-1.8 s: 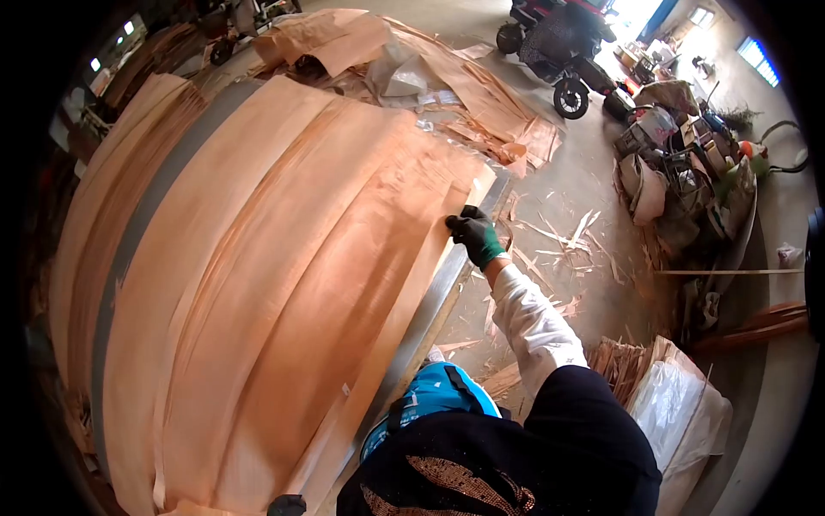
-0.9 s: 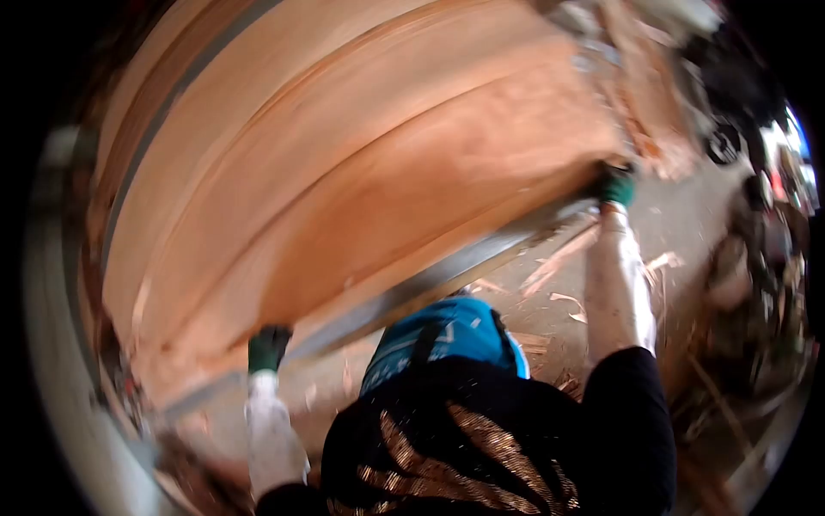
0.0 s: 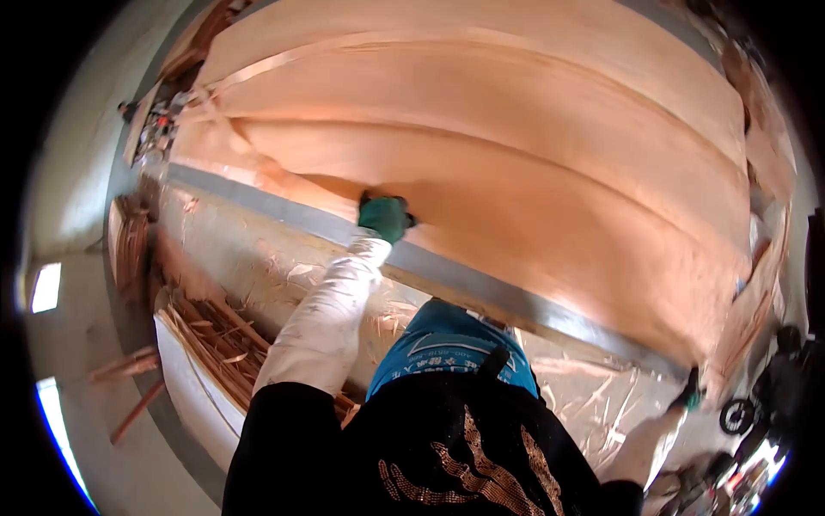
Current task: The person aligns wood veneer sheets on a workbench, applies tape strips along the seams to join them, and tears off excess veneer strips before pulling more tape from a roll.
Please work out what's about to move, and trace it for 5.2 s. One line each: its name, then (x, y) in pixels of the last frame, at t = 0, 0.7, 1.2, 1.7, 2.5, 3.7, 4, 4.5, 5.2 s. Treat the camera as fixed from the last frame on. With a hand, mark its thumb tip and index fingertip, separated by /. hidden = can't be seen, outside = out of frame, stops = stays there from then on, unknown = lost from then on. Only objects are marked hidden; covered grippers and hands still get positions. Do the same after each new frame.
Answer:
narrow wood veneer strip: (432, 246) (285, 182) (272, 195) (279, 183) (233, 142) (200, 165) (208, 166) (206, 165) (185, 162)
left hand: (409, 219)/(402, 213) (252, 151)/(255, 130) (225, 180)/(224, 180) (250, 168)/(249, 168) (203, 115)/(209, 120) (158, 163)/(161, 159) (177, 159)/(177, 160) (178, 159)/(173, 163) (169, 148)/(174, 150)
right hand: (703, 360)/(713, 370) (478, 264)/(481, 265) (482, 266)/(480, 264) (482, 255)/(483, 260) (283, 182)/(289, 188) (296, 183)/(303, 194) (278, 185)/(284, 188) (264, 182)/(270, 181) (201, 173)/(207, 167)

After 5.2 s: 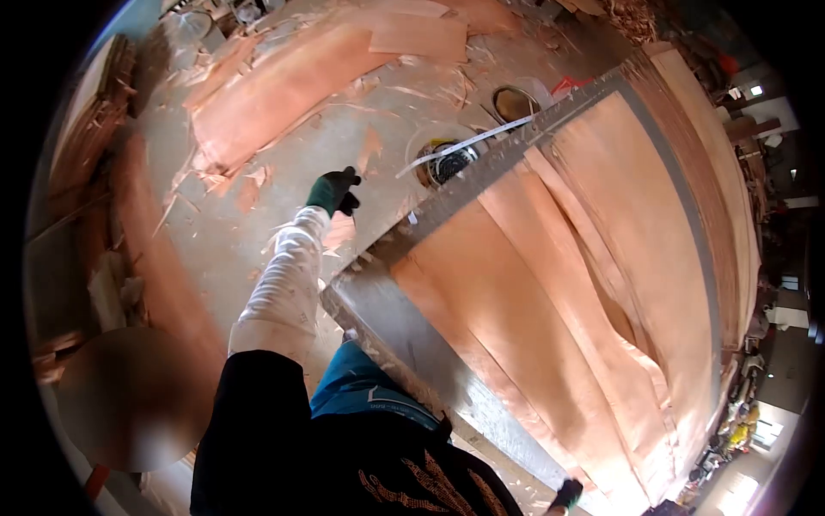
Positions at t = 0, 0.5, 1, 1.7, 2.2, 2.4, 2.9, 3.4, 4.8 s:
white tape strip: (464, 143) (464, 143) (470, 156) (457, 133) (424, 162) (443, 149) (457, 155) (469, 147) (523, 126)
left hand: (355, 170)/(360, 183) (427, 164)/(421, 152) (281, 192)/(291, 190) (356, 97)/(358, 88) (330, 112)/(329, 102) (430, 100)/(441, 91) (237, 164)/(237, 169) (270, 164)/(266, 156) (507, 122)/(511, 104)
right hand: (567, 476)/(576, 472) (518, 294)/(516, 274) (423, 160)/(421, 157) (483, 110)/(485, 114) (437, 136)/(440, 141) (452, 126)/(451, 124) (499, 122)/(499, 121) (529, 109)/(530, 108) (560, 99)/(563, 99)

